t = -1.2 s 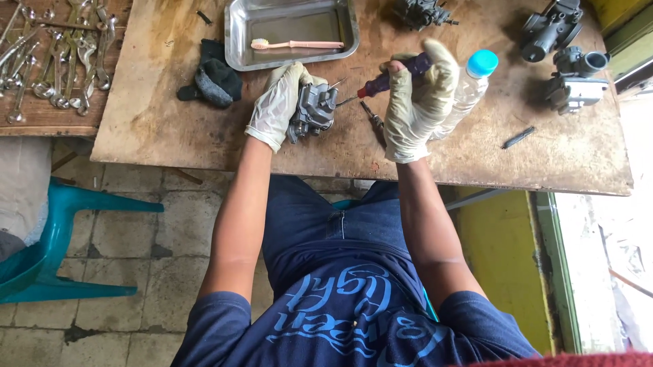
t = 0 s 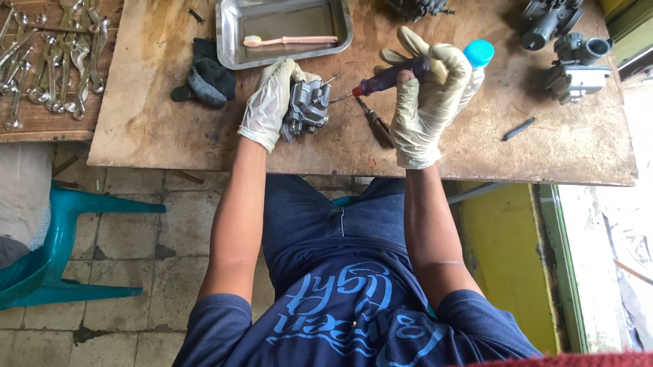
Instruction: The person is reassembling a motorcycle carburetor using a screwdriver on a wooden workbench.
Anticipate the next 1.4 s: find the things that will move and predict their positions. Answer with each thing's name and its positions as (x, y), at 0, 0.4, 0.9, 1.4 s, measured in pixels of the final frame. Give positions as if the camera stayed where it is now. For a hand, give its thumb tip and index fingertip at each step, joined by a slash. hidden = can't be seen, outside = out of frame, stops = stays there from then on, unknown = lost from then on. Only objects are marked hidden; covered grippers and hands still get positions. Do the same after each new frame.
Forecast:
right hand: (407, 70)/(430, 55) (409, 68)/(435, 42) (408, 70)/(417, 51) (405, 60)/(420, 44)

